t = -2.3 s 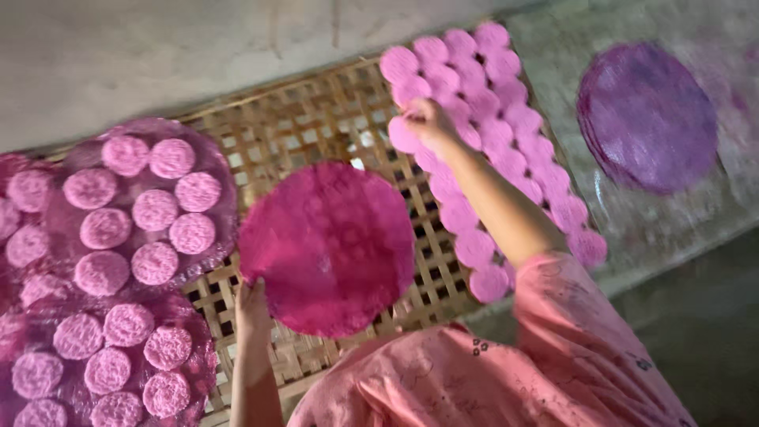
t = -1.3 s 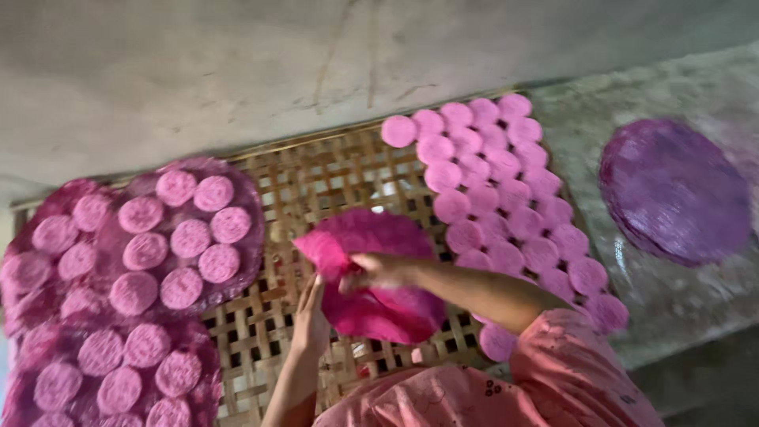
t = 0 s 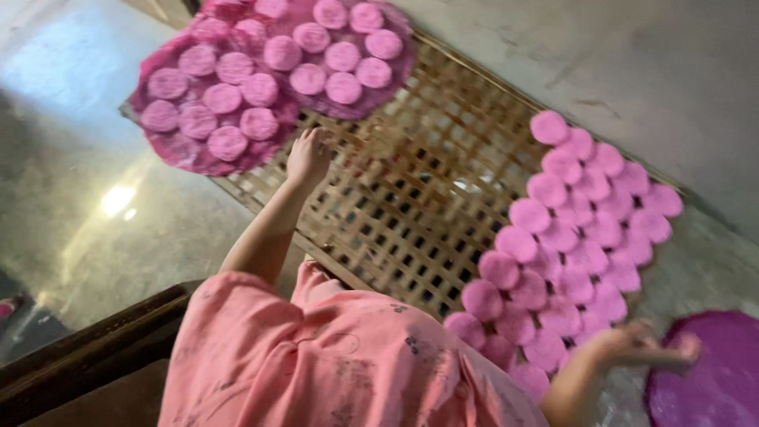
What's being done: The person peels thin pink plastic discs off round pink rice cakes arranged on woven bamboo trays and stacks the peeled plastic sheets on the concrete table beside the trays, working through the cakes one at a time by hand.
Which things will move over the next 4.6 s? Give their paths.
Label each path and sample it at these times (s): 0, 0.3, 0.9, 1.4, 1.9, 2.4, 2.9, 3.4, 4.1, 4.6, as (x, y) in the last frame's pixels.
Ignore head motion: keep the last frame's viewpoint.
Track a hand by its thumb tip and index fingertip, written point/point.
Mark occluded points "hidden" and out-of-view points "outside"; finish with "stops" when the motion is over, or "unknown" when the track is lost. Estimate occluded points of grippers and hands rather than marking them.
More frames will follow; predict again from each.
translucent purple plastic sheet: (338, 50) (338, 51) (339, 46) (354, 150) stops
round pink rice cake: (383, 44) (383, 43) (385, 45) (398, 127) (422, 146) (533, 153) stops
round pink rice cake: (366, 17) (363, 15) (363, 13) (362, 101) (361, 101) (359, 111) (444, 144) (517, 177) stops
round pink rice cake: (374, 72) (373, 71) (375, 74) (403, 158) (402, 156) (402, 156) (402, 156) (399, 163) (494, 206) (505, 196)
round pink rice cake: (344, 88) (343, 87) (346, 90) (386, 188) (384, 183) (384, 183) (384, 183) (384, 183) (384, 183) (388, 195)
round pink rice cake: (343, 56) (341, 56) (342, 54) (365, 154) (365, 143) stops
round pink rice cake: (308, 78) (308, 78) (312, 81) (350, 201) stops
round pink rice cake: (282, 52) (280, 51) (282, 52) (309, 186) (309, 177) stops
round pink rice cake: (311, 37) (310, 34) (310, 33) (326, 155) stops
round pink rice cake: (331, 12) (329, 10) (327, 7) (324, 113) stops
left hand: (331, 142)/(327, 124) (319, 114)/(322, 94) (335, 113)/(337, 102) (388, 133)/(386, 110) (425, 143)/(425, 132) (352, 115)/(347, 95) (428, 152)/(432, 137) (393, 161)/(396, 144) (384, 198)/(402, 175) (396, 206)/(398, 199)
right hand: (652, 320)/(701, 338) (429, 205)/(445, 194) (390, 195)/(396, 188) (401, 178)/(403, 171) (436, 143)/(432, 137) (542, 149)/(553, 137) (447, 147)/(438, 155) (524, 178)/(537, 176) (499, 206)/(509, 199) (442, 203)/(441, 213)

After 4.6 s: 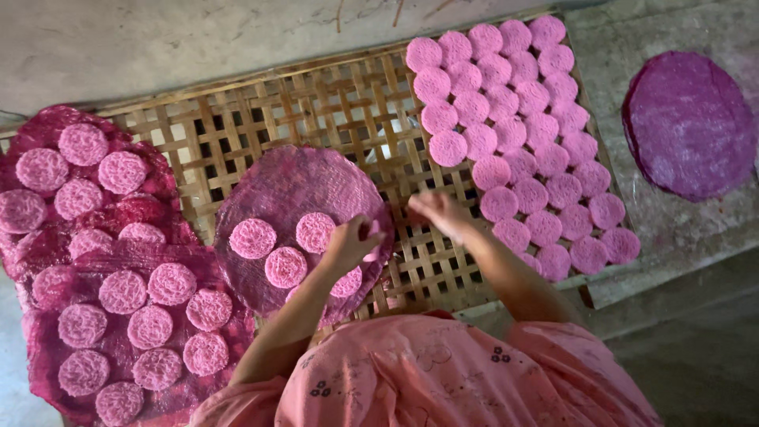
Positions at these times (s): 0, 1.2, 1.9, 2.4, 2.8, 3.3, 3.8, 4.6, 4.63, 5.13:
round pink rice cake: (370, 241) (458, 175) stops
round pink rice cake: (315, 232) (432, 219) (469, 205) stops
round pink rice cake: (344, 280) (344, 280) (389, 281) (479, 235) stops
round pink rice cake: (308, 306) (308, 306) (308, 306) (308, 306) (340, 305) (418, 298) (484, 274) stops
round pink rice cake: (286, 267) (286, 267) (286, 267) (286, 267) (286, 267) (286, 267) (286, 267) (354, 262) (361, 255) (382, 71)
left hand: (381, 238)/(374, 229) (356, 275)/(348, 246) (377, 283)/(372, 267) (306, 302)/(293, 276) (345, 305)/(340, 302) (297, 268)/(283, 244) (281, 268)/(263, 244) (344, 286)/(331, 271) (332, 279)/(317, 263) (256, 253)/(218, 238)
right hand: (410, 200)/(413, 203) (432, 213)/(428, 206) (398, 272)/(394, 259) (482, 229)/(491, 215) (396, 286)/(390, 281) (435, 289)/(446, 278) (494, 270)/(502, 257) (357, 259)/(352, 244) (368, 247)/(364, 235) (388, 60)/(389, 47)

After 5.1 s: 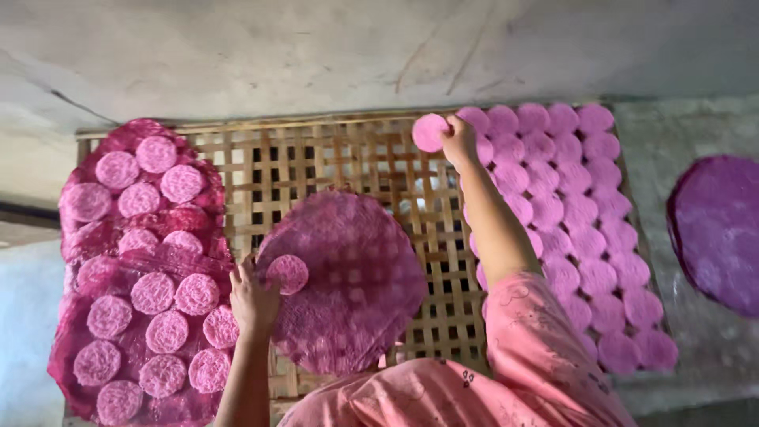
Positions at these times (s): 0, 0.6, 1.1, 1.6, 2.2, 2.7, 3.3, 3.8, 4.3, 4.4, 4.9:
translucent purple plastic sheet: (342, 281) (360, 274) (336, 280) (350, 286) (710, 169) (719, 237) stops
bright pink plastic sheet: (152, 338) (152, 338) (152, 338) (152, 338) (152, 338) (152, 338) (152, 338) (152, 338) (141, 346) (141, 346) (213, 270)
round pink rice cake: (287, 274) (376, 207) (438, 159) (445, 155) stops
round pink rice cake: (196, 293) (196, 293) (196, 293) (196, 293) (196, 293) (196, 293) (196, 293) (284, 278) (441, 183) (445, 184) (446, 185)
round pink rice cake: (221, 326) (221, 326) (221, 326) (221, 326) (221, 326) (221, 326) (221, 326) (221, 326) (229, 321) (228, 314) (305, 253)
round pink rice cake: (153, 293) (153, 293) (153, 293) (153, 293) (153, 293) (153, 293) (153, 293) (153, 293) (150, 293) (146, 291) (234, 218)
round pink rice cake: (167, 332) (167, 332) (167, 332) (167, 332) (167, 332) (167, 332) (167, 332) (167, 332) (154, 334) (152, 331) (229, 258)
round pink rice cake: (210, 370) (210, 370) (210, 370) (210, 370) (210, 370) (210, 370) (210, 370) (205, 372) (199, 374) (202, 362) (264, 303)
round pink rice cake: (163, 375) (163, 375) (163, 375) (163, 375) (163, 375) (163, 375) (163, 375) (163, 375) (192, 337) (198, 330) (228, 293)
round pink rice cake: (109, 316) (109, 316) (109, 316) (109, 316) (109, 316) (109, 316) (109, 316) (109, 316) (104, 319) (105, 316) (183, 236)
round pink rice cake: (96, 362) (96, 362) (96, 362) (96, 362) (96, 362) (96, 362) (96, 362) (96, 362) (86, 369) (89, 365) (153, 285)
round pink rice cake: (119, 401) (119, 401) (119, 401) (119, 401) (119, 401) (119, 401) (119, 401) (119, 401) (110, 404) (116, 398) (188, 316)
left hand: (279, 278)/(248, 257) (295, 255)/(303, 252) (249, 285)/(257, 286) (293, 284)/(304, 279) (337, 310)/(337, 294) (321, 340)/(318, 328) (195, 291)/(173, 277) (268, 296)/(264, 278) (215, 269)/(220, 261) (204, 270)/(212, 260) (295, 243)/(288, 217)
right hand: (437, 123)/(440, 112) (343, 235)/(337, 234) (445, 150)/(441, 140) (362, 238)/(350, 241) (749, 233)/outside (757, 284)/outside (345, 313)/(342, 301) (295, 274)/(290, 267) (446, 176)/(451, 172) (450, 176)/(457, 171) (427, 220)/(432, 209)

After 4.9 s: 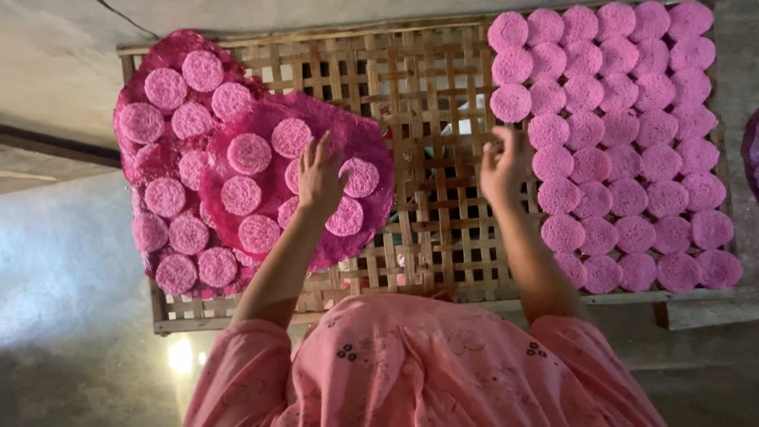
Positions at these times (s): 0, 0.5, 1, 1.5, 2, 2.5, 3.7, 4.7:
bright pink plastic sheet: (296, 180) (368, 202) stops
round pink rice cake: (358, 178) (413, 188) (509, 134) stops
round pink rice cake: (292, 138) (297, 141) (299, 139) (396, 184) (514, 171) stops
round pink rice cake: (296, 176) (325, 182) (325, 182) (325, 182) (337, 191) (377, 230) (522, 202) (522, 202)
round pink rice cake: (344, 216) (363, 232) (363, 232) (363, 232) (363, 232) (363, 232) (468, 253) (528, 235)
round pink rice cake: (292, 213) (311, 222) (311, 222) (311, 222) (311, 222) (311, 222) (334, 242) (489, 273)
round pink rice cake: (249, 153) (318, 161) stops
round pink rice cake: (241, 195) (295, 198) stops
round pink rice cake: (259, 234) (274, 233) stops
left hand: (348, 168)/(341, 139) (409, 198)/(404, 173) (302, 137)/(279, 113) (390, 185)/(386, 176) (338, 195)/(329, 167) (377, 228)/(372, 221) (355, 241)/(354, 224) (345, 232)/(343, 214)
right hand: (486, 142)/(494, 130) (418, 191)/(415, 180) (518, 123)/(526, 106) (405, 179)/(393, 180) (521, 162)/(526, 155) (421, 218)/(400, 221) (467, 246)/(467, 236) (487, 261)/(485, 254)

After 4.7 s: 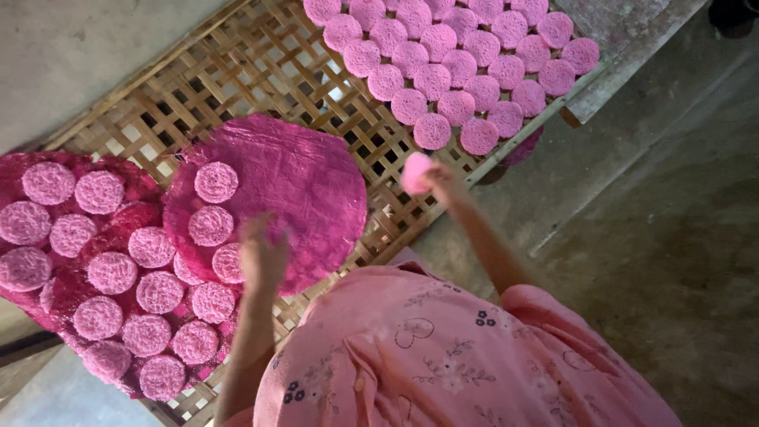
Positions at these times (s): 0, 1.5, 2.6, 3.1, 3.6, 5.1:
round pink rice cake: (216, 181) (252, 159) outside stops
round pink rice cake: (211, 225) (211, 225) (223, 186) (272, 64) (278, 11) (295, 23)
round pink rice cake: (230, 263) (230, 263) (230, 263) (230, 263) (230, 263) (309, 51)
left hand: (287, 233)/(276, 220) (234, 201)/(197, 187) (239, 203)/(229, 213) (262, 210)/(228, 198) (233, 237)/(219, 241) (223, 264)/(209, 260)
right hand: (420, 174)/(416, 171) (275, 169)/(266, 157) outside (280, 75)/(273, 68) (287, 34)/(274, 4) (312, 37)/(307, 26)

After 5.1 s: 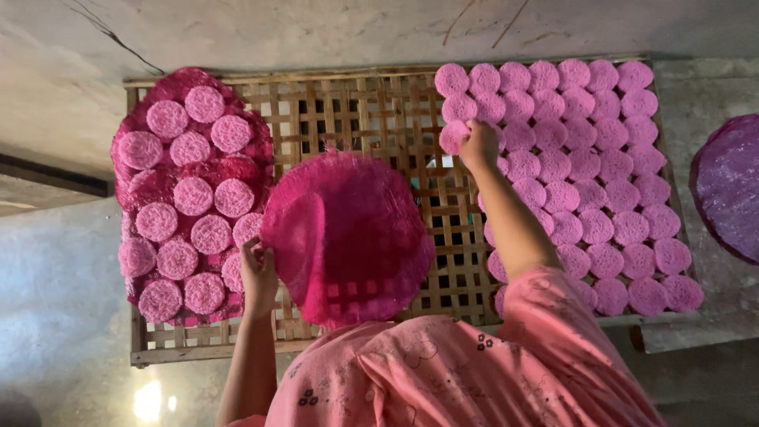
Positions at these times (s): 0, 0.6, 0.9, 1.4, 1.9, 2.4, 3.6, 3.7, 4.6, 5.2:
bright pink plastic sheet: (346, 237) (391, 235) (589, 172) (738, 204) stops
dark red plastic sheet: (198, 243) (198, 243) (198, 243) (198, 243) (198, 243) (203, 246) (356, 211) stops
round pink rice cake: (234, 198) (234, 198) (234, 198) (234, 198) (234, 198) (230, 199) (401, 181) (399, 177) (461, 167) (460, 167)
round pink rice cake: (193, 196) (193, 196) (193, 196) (193, 196) (193, 196) (191, 197) (366, 166) (366, 166) (414, 171) (466, 198)
left hand: (270, 245)/(262, 234) (374, 237)/(380, 226) (368, 259)/(363, 244) (304, 307)/(297, 302) (136, 285)/(105, 291) (127, 254)/(125, 247) (340, 188)/(332, 170) (347, 179)/(337, 160) (416, 177)/(411, 175) (397, 216)/(398, 210)
right hand: (463, 127)/(465, 117) (404, 233)/(390, 226) (661, 176)/(655, 165) (741, 230)/(750, 231) (302, 204)/(300, 182) (267, 192)/(267, 191) (393, 193)/(393, 184) (397, 180)/(400, 173) (443, 172)/(438, 173) (470, 195)/(474, 180)

